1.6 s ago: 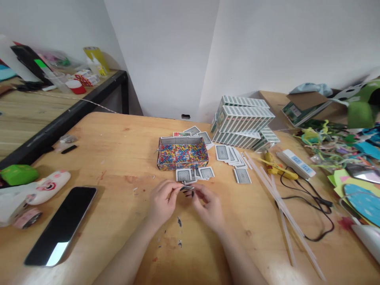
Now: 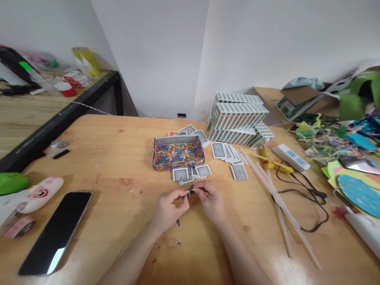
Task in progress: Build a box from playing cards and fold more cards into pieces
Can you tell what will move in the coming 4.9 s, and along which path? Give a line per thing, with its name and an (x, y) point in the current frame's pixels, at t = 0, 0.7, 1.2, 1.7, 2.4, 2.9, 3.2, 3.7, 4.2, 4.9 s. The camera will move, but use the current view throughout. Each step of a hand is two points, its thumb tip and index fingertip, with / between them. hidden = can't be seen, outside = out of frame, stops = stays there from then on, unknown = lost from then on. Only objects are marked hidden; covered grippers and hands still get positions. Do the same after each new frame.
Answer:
folded blue-backed playing card: (190, 192) (190, 195) (189, 199) (190, 201) (186, 201) (182, 196) (181, 193) (187, 183) (189, 186) (195, 181)
left hand: (186, 199)/(189, 195) (182, 190)/(185, 187) (183, 190)/(183, 192) (185, 191)/(186, 193) (182, 188)/(182, 192) (177, 183)/(178, 187) (176, 184)/(177, 185) (182, 188)/(178, 174) (186, 193)/(183, 200) (184, 192)/(183, 200)
right hand: (196, 189)/(193, 191) (192, 189)/(190, 192) (189, 190)/(186, 193) (190, 193)/(187, 195) (189, 194)/(185, 195) (189, 198)/(179, 192) (187, 193)/(184, 191) (195, 188)/(194, 187) (192, 188)/(193, 185) (201, 184)/(204, 180)

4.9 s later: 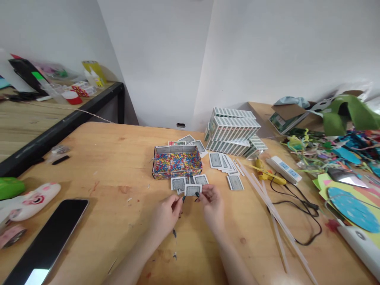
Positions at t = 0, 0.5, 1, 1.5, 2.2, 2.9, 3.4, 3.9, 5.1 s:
folded blue-backed playing card: (193, 190) (195, 182) stops
blue-backed red hearts playing card: (216, 160) (216, 160) (216, 160) (213, 160) (218, 158) (219, 160) (226, 152) (190, 189) (182, 197)
left hand: (181, 201)/(181, 209) (186, 204)/(181, 214) (184, 207)/(177, 220) (187, 209)/(183, 220) (186, 208)/(182, 220) (187, 210)/(183, 220) (188, 212)/(184, 222) (178, 197)/(183, 193) (184, 208)/(179, 184)
right hand: (199, 193)/(202, 189) (203, 186)/(207, 184) (214, 177)/(215, 176) (211, 166)/(226, 157) (220, 166)/(225, 160) (228, 163)/(227, 160) (239, 157)/(237, 158) (205, 189)/(204, 188) (193, 193)/(185, 195)

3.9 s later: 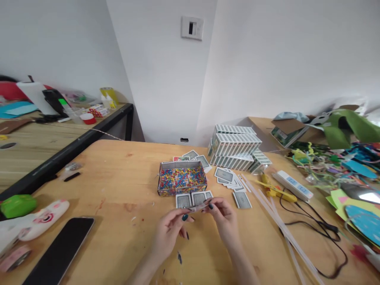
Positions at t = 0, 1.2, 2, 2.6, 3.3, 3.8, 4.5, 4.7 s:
blue-backed red hearts playing card: (197, 207) (189, 216) stops
left hand: (184, 216)/(189, 211) (191, 228)/(185, 202) (187, 215)/(186, 208) (191, 220)/(188, 207) (187, 216)/(187, 214) stops
right hand: (211, 207)/(211, 206) (200, 212)/(191, 214) (196, 215)/(196, 215) (197, 213)/(194, 213) (194, 216)/(191, 216) (197, 214)/(193, 216) (194, 215)/(190, 217) (194, 214)/(190, 218)

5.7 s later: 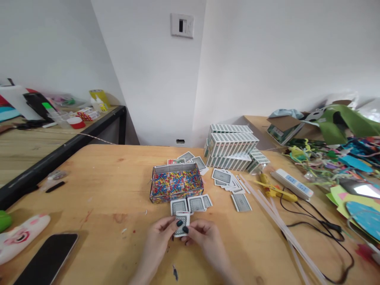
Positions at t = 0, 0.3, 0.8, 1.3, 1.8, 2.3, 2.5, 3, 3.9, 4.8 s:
blue-backed red hearts playing card: (182, 225) (185, 223) (185, 226) (186, 227) (186, 228) (186, 227) (186, 228) (186, 232) stops
left hand: (182, 221)/(184, 220) (182, 223)/(187, 220) (187, 228)/(190, 226) (186, 229)/(189, 229) (187, 228)/(188, 234) (186, 228)/(187, 234) (186, 228)/(187, 235) (183, 224)/(184, 220) (184, 225)/(184, 222) (183, 225)/(183, 225)
right hand: (186, 227)/(184, 235) (188, 225)/(189, 229) (189, 226)/(187, 232) (190, 227)/(191, 235) (189, 229)/(187, 234) (189, 230)/(189, 235) (190, 227)/(189, 233) (191, 227)/(190, 231) (191, 228)/(188, 225) (189, 230)/(190, 235)

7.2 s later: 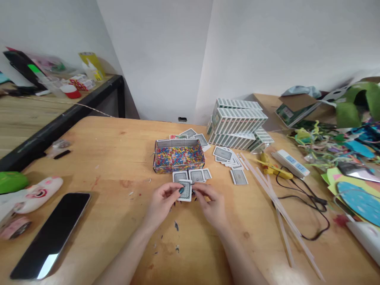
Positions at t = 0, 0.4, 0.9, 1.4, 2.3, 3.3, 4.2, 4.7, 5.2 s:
blue-backed red hearts playing card: (185, 191) (187, 192) (186, 195) (185, 196) (187, 200) (183, 205) stops
left hand: (181, 191)/(182, 188) (183, 194)/(184, 190) (182, 189)/(185, 185) (182, 191)/(184, 186) (184, 194)/(185, 193) (184, 191)/(179, 199) stops
right hand: (197, 192)/(191, 188) (192, 191)/(189, 190) (191, 193)/(188, 191) (191, 195)/(186, 191) (192, 195)/(187, 191) (188, 194)/(191, 203) stops

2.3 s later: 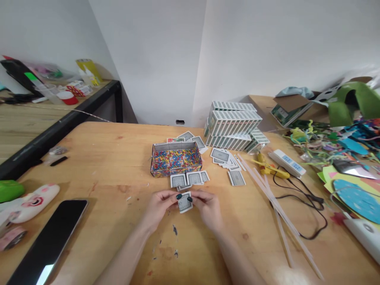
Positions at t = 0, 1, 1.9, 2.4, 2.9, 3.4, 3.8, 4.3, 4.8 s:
blue-backed red hearts playing card: (185, 203) (181, 208) (180, 208) (179, 207) (180, 206) (182, 204) (185, 201) stops
left hand: (182, 197)/(183, 196) (182, 194)/(177, 203) (181, 193)/(174, 202) (178, 193)/(174, 202) (179, 194)/(175, 203) (181, 195)/(179, 203) (182, 196)/(181, 203) (183, 196)/(178, 208) (183, 197)/(176, 212)
right hand: (190, 198)/(185, 194) (185, 197)/(190, 206) (184, 197)/(189, 205) (184, 197)/(188, 206) (186, 196)/(189, 206) (189, 195)/(191, 205) (191, 192)/(193, 201) stops

